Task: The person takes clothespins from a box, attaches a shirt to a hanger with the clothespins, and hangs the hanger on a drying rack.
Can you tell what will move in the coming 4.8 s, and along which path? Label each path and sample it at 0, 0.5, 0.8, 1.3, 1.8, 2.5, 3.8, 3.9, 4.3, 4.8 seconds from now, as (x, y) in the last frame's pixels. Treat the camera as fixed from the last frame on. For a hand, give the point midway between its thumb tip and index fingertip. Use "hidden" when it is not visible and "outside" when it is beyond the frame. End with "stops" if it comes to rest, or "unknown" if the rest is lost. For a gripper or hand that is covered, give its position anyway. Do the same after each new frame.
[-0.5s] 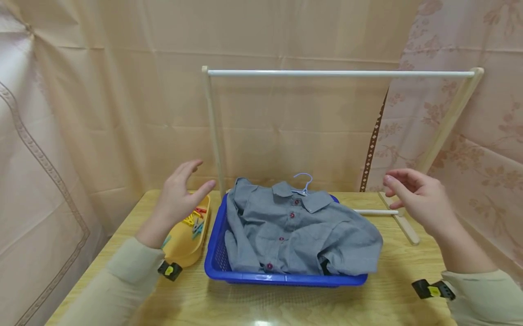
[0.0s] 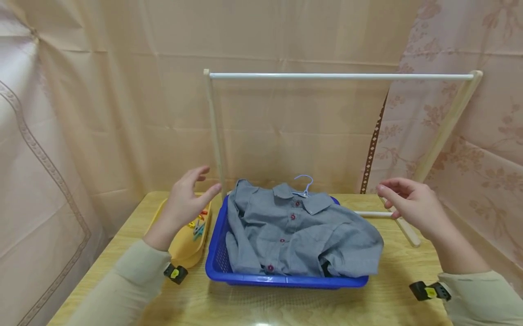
left hand: (216, 177) (223, 182) (225, 184) (230, 189) (232, 195) (236, 202) (240, 206) (240, 205) (240, 203) (238, 200)
right hand: (379, 188) (375, 194) (372, 197) (369, 207) (365, 214) (363, 225) (361, 230) (363, 230) (368, 225) (370, 218)

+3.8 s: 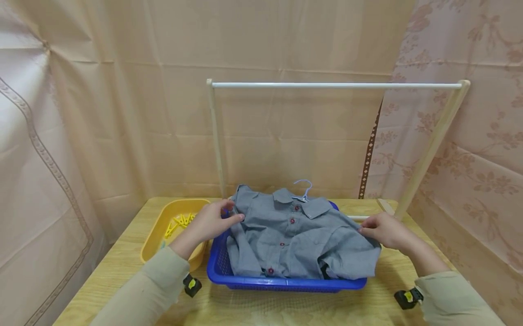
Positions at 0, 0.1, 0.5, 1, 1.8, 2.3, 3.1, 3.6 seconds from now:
gray shirt on a blue hanger: (295, 235) (295, 234) (295, 234) (296, 232) (296, 228) (295, 224) (288, 219) (282, 219)
left hand: (241, 210) (241, 209) (240, 207) (239, 204) (233, 198) (223, 190) (203, 183) (191, 183)
right hand: (359, 233) (360, 232) (365, 228) (368, 220) (368, 207) (369, 196) (362, 186) (353, 186)

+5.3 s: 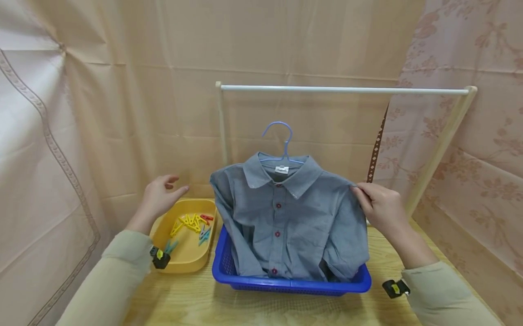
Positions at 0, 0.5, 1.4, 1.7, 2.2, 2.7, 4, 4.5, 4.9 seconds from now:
left hand: (184, 182) (190, 186) (198, 198) (199, 202) (199, 213) (195, 224) (193, 227) (194, 220) (195, 213)

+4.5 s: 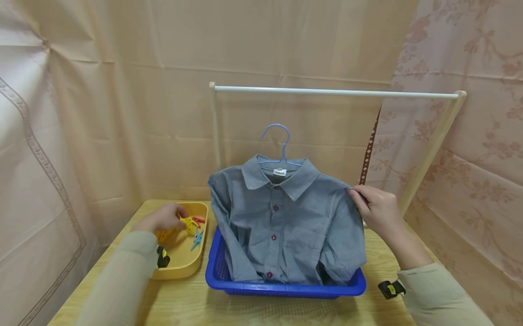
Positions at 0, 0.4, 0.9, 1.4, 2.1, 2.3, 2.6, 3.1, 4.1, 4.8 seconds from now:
yellow clothespin: (188, 222) (189, 216) (190, 206) (193, 192) (194, 186) (194, 185) (197, 182) (202, 176) (206, 172) (213, 170)
left hand: (188, 223) (189, 216) (190, 206) (190, 193) (192, 187) (194, 184) (196, 183) (199, 177) (204, 176) (209, 174)

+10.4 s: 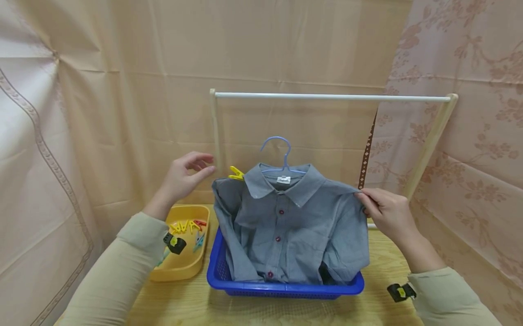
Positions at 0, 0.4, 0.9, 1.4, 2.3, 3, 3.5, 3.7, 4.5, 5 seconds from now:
left hand: (215, 164) (208, 164) (201, 166) (195, 169) (193, 180) (192, 188) (191, 194) (191, 197) (192, 211) (192, 220)

